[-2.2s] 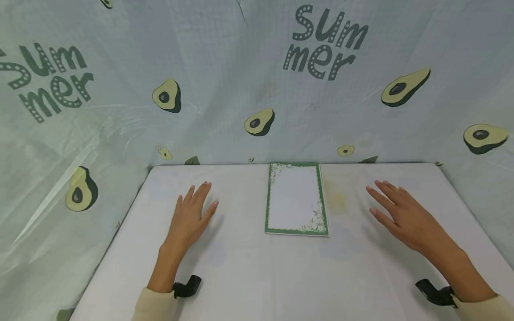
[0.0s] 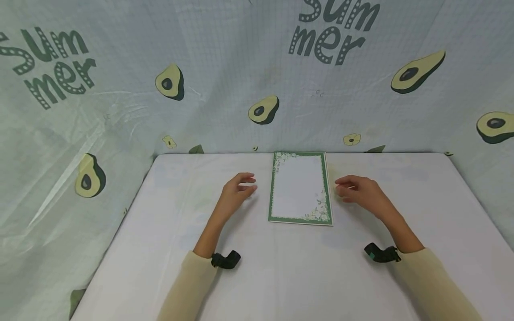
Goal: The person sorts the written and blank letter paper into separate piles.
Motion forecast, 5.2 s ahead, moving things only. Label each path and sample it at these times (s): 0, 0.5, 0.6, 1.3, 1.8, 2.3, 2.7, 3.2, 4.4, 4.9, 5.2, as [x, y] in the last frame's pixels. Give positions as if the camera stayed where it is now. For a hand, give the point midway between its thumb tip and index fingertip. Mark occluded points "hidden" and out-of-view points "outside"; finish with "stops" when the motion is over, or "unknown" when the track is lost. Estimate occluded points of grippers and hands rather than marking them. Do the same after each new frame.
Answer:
green-bordered letter paper: [300, 186] [300, 186] [300, 186] [300, 185] [301, 186] [300, 186] [299, 186] [300, 179] [326, 178] [347, 184] [355, 184]
left hand: [252, 181] [261, 177] [262, 177] [267, 178] [269, 180] [270, 179] [271, 178] [269, 175] [292, 175] [311, 180] [320, 179]
right hand: [333, 186] [328, 182] [328, 181] [325, 180] [324, 181] [323, 181] [321, 178] [323, 173] [352, 176] [375, 180] [385, 181]

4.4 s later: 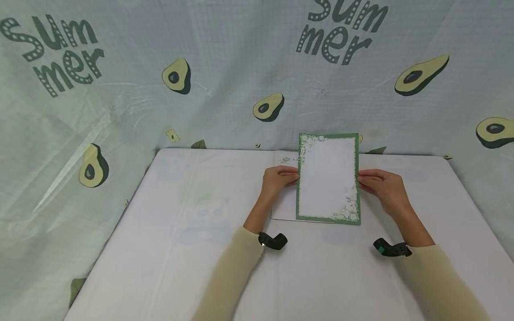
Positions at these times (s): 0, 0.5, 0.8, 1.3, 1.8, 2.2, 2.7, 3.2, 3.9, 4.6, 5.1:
green-bordered letter paper: [328, 177] [349, 182] [357, 183] [372, 181] [380, 183] [383, 186] stops
left hand: [295, 173] [314, 178] [322, 177] [336, 177] [345, 178] [348, 181] [349, 181] [351, 179] [325, 170] [281, 171] [271, 175]
right hand: [354, 175] [376, 180] [386, 180] [400, 178] [407, 177] [407, 180] [406, 182] [407, 183] [398, 178] [345, 177] [328, 180]

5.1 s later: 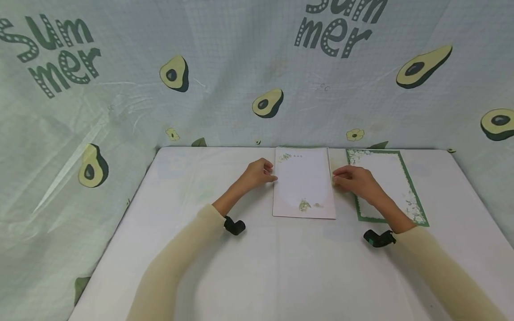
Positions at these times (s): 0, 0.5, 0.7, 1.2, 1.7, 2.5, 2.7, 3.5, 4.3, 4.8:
pale pink floral letter paper: [304, 181] [304, 181] [303, 181] [304, 181] [303, 180] [304, 175] [302, 173] [289, 164] [252, 162] [243, 165]
left hand: [271, 173] [270, 171] [271, 171] [273, 173] [273, 170] [272, 167] [270, 164] [257, 154] [219, 155] [209, 159]
right hand: [329, 176] [328, 178] [328, 178] [328, 179] [326, 177] [327, 169] [327, 167] [316, 162] [279, 160] [270, 162]

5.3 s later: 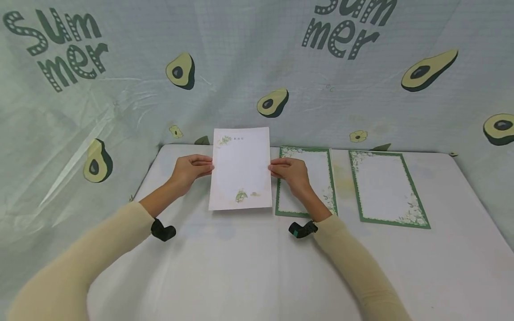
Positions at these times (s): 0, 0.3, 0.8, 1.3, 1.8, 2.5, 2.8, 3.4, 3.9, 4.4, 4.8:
left hand: [208, 162] [208, 164] [210, 166] [213, 169] [214, 169] [213, 162] [224, 158] [260, 173] [272, 175] [277, 179] [279, 177]
right hand: [267, 165] [265, 166] [264, 169] [263, 171] [263, 172] [277, 161] [295, 161] [336, 177] [332, 183] stops

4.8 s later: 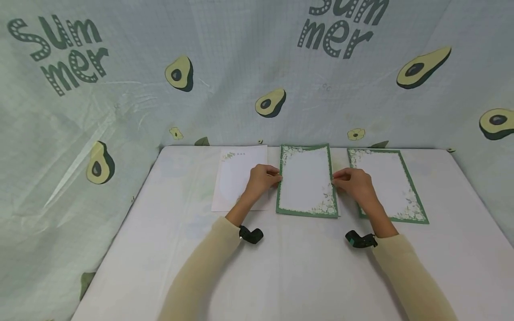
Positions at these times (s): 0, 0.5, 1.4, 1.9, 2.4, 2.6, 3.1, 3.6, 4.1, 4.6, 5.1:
green-bordered letter paper: [307, 180] [306, 178] [308, 171] [312, 170] [317, 171] [319, 171] [324, 170] [331, 168] [341, 169] [354, 172] [364, 175]
left hand: [278, 175] [277, 175] [276, 170] [279, 169] [285, 169] [286, 169] [291, 168] [296, 168] [307, 169] [320, 171] [330, 174]
right hand: [330, 179] [330, 175] [334, 171] [337, 171] [344, 172] [346, 171] [352, 171] [359, 171] [369, 173] [383, 176] [391, 177]

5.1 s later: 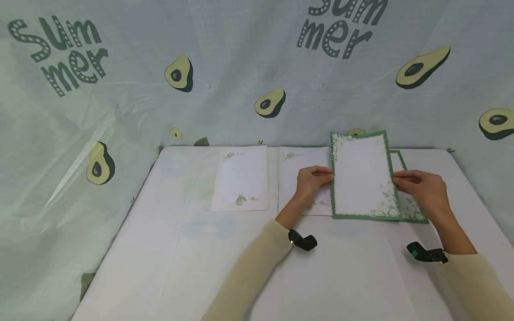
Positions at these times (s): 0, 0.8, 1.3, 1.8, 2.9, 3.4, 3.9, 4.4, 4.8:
green-bordered letter paper: [364, 175] [382, 175] [387, 176] [388, 177] [385, 180] stops
left hand: [330, 174] [346, 174] [352, 174] [355, 175] [352, 175] [353, 176] [348, 170] [329, 163] [308, 163]
right hand: [391, 177] [410, 177] [414, 178] [413, 178] [409, 180] [411, 182] [412, 178] [394, 175] [370, 174]

